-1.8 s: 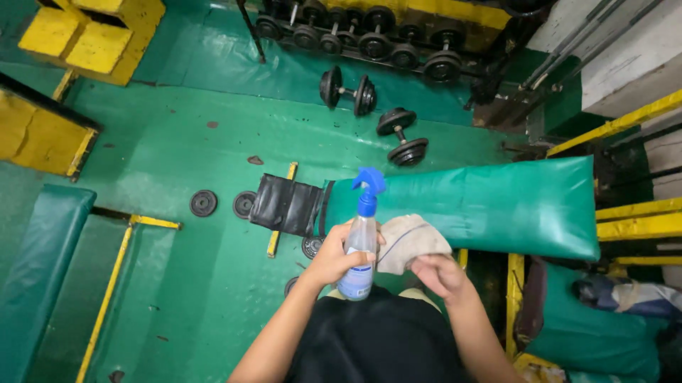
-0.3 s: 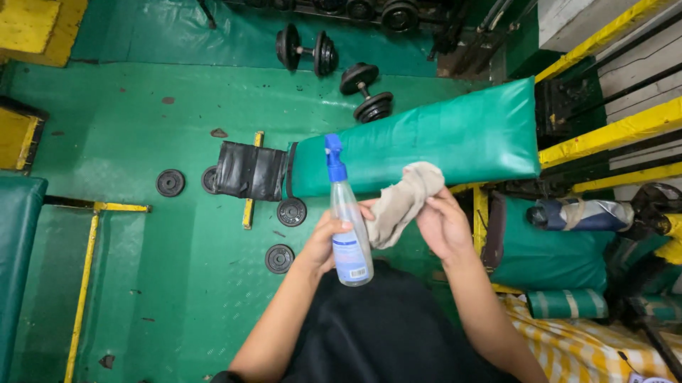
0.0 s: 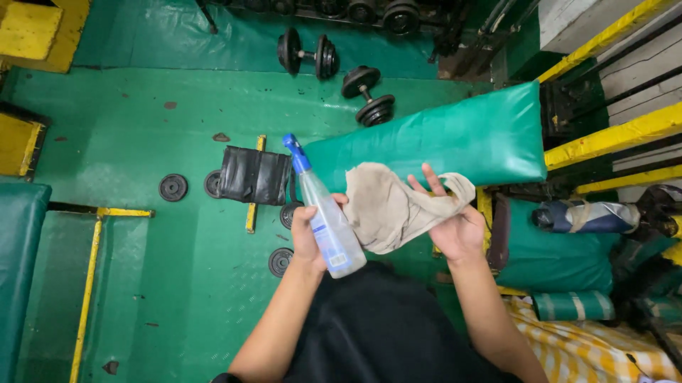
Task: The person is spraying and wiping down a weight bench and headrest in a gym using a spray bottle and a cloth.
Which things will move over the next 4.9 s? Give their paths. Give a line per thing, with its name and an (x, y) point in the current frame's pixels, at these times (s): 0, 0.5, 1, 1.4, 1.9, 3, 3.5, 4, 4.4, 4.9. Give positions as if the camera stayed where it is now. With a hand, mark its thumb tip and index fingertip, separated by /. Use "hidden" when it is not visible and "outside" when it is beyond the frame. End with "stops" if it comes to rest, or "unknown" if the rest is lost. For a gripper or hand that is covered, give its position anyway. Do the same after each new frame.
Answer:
clear spray bottle with blue nozzle: (323, 212) (279, 190) (268, 178) (246, 178) (235, 176) (177, 182) (253, 191) (288, 210) (229, 181) (209, 187)
beige cleaning cloth: (392, 207) (349, 182) (307, 173) (325, 181) (287, 181) (279, 193) (324, 192) (343, 194) (297, 207) (306, 201)
left hand: (312, 208)/(343, 200) (264, 188)/(301, 177) (266, 187)/(295, 173) (240, 185)/(275, 172) (227, 191)/(267, 175) (170, 207)/(212, 187) (255, 215)/(283, 194) (291, 235)/(300, 211) (234, 210)/(249, 184) (204, 220)/(227, 180)
right hand: (457, 200)/(443, 179) (425, 168)/(405, 150) (348, 183)/(365, 157) (373, 167)/(372, 166) (306, 192)/(304, 176) (315, 207)/(318, 195) (332, 200)/(321, 182) (365, 180)/(364, 167) (337, 232)/(340, 225) (343, 223)/(346, 219)

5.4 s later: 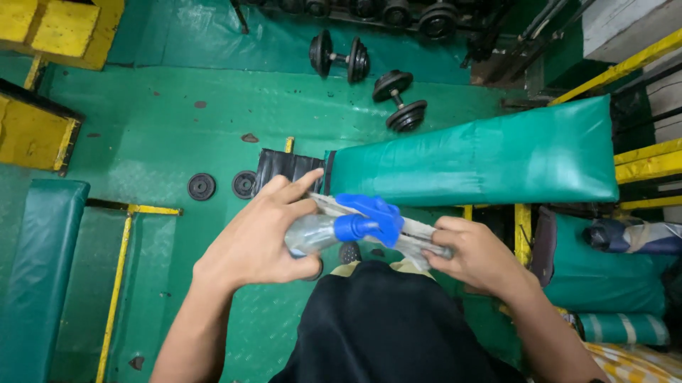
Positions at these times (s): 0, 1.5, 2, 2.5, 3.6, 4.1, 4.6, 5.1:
clear spray bottle with blue nozzle: (330, 230) (386, 240) (380, 235) (384, 248) (369, 252) (350, 206) (394, 227) (381, 204)
beige cleaning cloth: (403, 236) (423, 251) (430, 253) (425, 255) (444, 235) (384, 210) (489, 188) (442, 148)
left hand: (311, 259)/(311, 221) (393, 269)/(409, 233) (388, 264)/(398, 242) (387, 278)/(407, 258) (368, 281)/(381, 265) (361, 221)/(365, 195) (406, 251)/(414, 229) (390, 199)/(372, 171)
right hand: (427, 259)/(436, 251) (418, 240)/(419, 229) (427, 249)/(430, 239) (420, 250)/(416, 238) (463, 207)/(469, 188) (422, 225)/(413, 217) (540, 189)/(512, 166) (426, 170)/(430, 142)

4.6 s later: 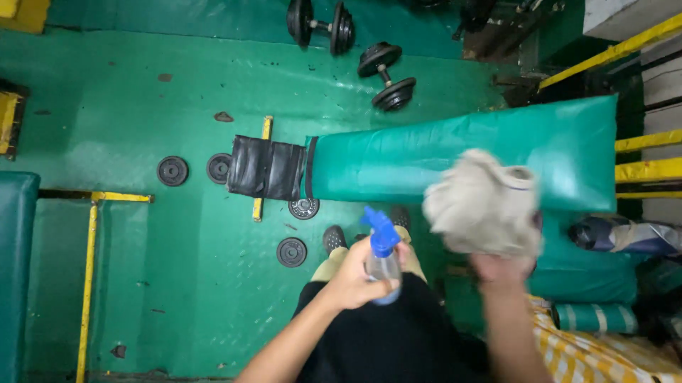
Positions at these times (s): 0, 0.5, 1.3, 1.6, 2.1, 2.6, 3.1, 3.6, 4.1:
clear spray bottle with blue nozzle: (383, 262) (369, 221) (362, 212) (352, 209) (334, 251) (328, 256) (329, 256) (336, 251) (340, 246)
beige cleaning cloth: (484, 206) (434, 149) (391, 163) (421, 155) (350, 190) (324, 175) (334, 187) (332, 183) (354, 146)
left hand: (395, 290)/(404, 263) (378, 215)/(359, 182) (370, 191)/(370, 184) (359, 181)/(360, 184) (329, 228)/(330, 223) (332, 241)/(326, 234) (334, 240)/(326, 233) (343, 238)/(334, 227) (344, 235)/(336, 222)
right hand: (538, 213)/(509, 183) (416, 173)/(421, 142) (391, 183)/(375, 165) (410, 186)/(398, 156) (351, 201)/(337, 183) (327, 195)/(314, 177) (341, 206)/(323, 197) (335, 200)/(322, 186) (344, 167)/(340, 148)

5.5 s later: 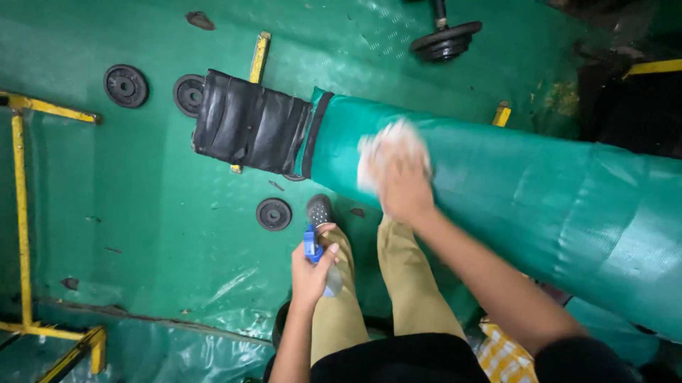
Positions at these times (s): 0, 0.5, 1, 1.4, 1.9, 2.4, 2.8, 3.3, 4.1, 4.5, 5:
clear spray bottle with blue nozzle: (324, 266) (327, 262) (340, 259) (338, 265) (310, 268) (308, 277) (308, 271) (306, 277) (321, 284) (407, 270) (346, 268)
beige cleaning cloth: (392, 156) (497, 136) (519, 183) (401, 209) (337, 143) (357, 118) (361, 164) (327, 185) (467, 172) (531, 256) (412, 120)
left hand: (338, 247)/(334, 228) (340, 247)/(337, 228) (357, 246)/(356, 227) (354, 250)/(352, 231) (319, 251)/(316, 232) (320, 254)/(316, 235) (322, 254)/(319, 235) (319, 266)/(315, 246) (340, 266)/(319, 225) (449, 258)/(444, 227) (370, 246)/(362, 213)
right hand: (383, 179)/(379, 150) (461, 156)/(473, 118) (481, 215)/(481, 169) (395, 236)/(377, 213) (323, 164)/(320, 141) (337, 140)/(337, 115) (353, 188)/(339, 163) (329, 208)/(318, 190) (446, 199)/(444, 162) (510, 284)/(510, 245) (393, 139)/(392, 114)

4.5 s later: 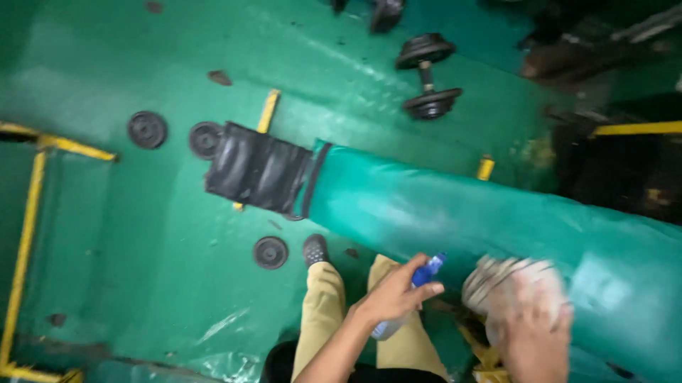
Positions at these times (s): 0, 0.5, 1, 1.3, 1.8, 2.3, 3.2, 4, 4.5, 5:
clear spray bottle with blue nozzle: (405, 300) (350, 299) (281, 298) (256, 296) (238, 311) (226, 323) (261, 280) (233, 236) (205, 282) (217, 282)
beige cleaning cloth: (514, 292) (408, 172) (353, 174) (299, 211) (268, 187) (260, 184) (317, 259) (284, 218) (280, 177) (274, 209)
left hand: (442, 288)/(437, 263) (373, 278)/(365, 249) (302, 278)/(301, 255) (261, 273)/(272, 251) (234, 288)/(246, 267) (226, 307)/(237, 284) (278, 262)/(280, 238) (248, 205)/(249, 212) (218, 251)/(224, 245) (220, 250)/(226, 243)
right hand: (498, 318)/(495, 281) (391, 187)/(390, 167) (353, 200)/(341, 180) (303, 237)/(291, 222) (266, 210)/(265, 184) (261, 202)/(251, 177) (336, 251)/(320, 253) (273, 239)/(289, 218) (267, 179)/(274, 155) (285, 213)/(287, 202)

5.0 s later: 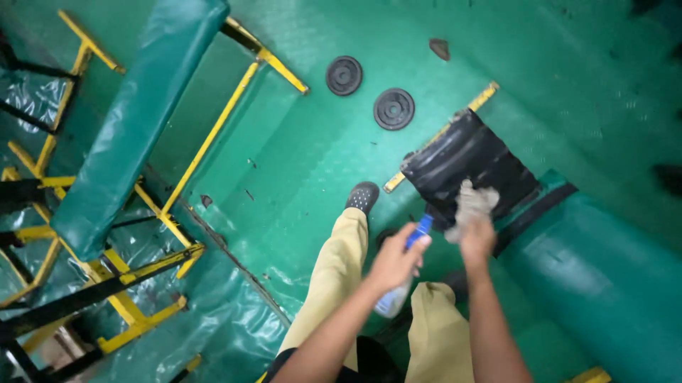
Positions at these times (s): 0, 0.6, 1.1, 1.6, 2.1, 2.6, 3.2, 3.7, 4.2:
clear spray bottle with blue nozzle: (403, 270) (397, 268) (399, 262) (409, 282) (468, 324) outside (495, 362) (469, 320) (465, 292)
beige cleaning cloth: (472, 210) (510, 188) (509, 196) (468, 239) (515, 230) (510, 232) (464, 237) (450, 173) (454, 217)
left hand: (428, 240)/(426, 231) (424, 246)/(419, 234) (431, 250)/(427, 237) (438, 273)/(439, 254) (509, 326)/(502, 272) (504, 287)/(510, 255) (467, 262)/(493, 246) (456, 211)/(476, 183) (456, 258)/(480, 239)
right hand: (475, 218)/(481, 206) (495, 171)/(517, 157) (482, 189)/(509, 170) (478, 247)/(470, 233) (484, 314)/(495, 289) outside/(586, 374) (506, 341)/(512, 315) (489, 299)/(482, 277) (497, 278)/(493, 253)

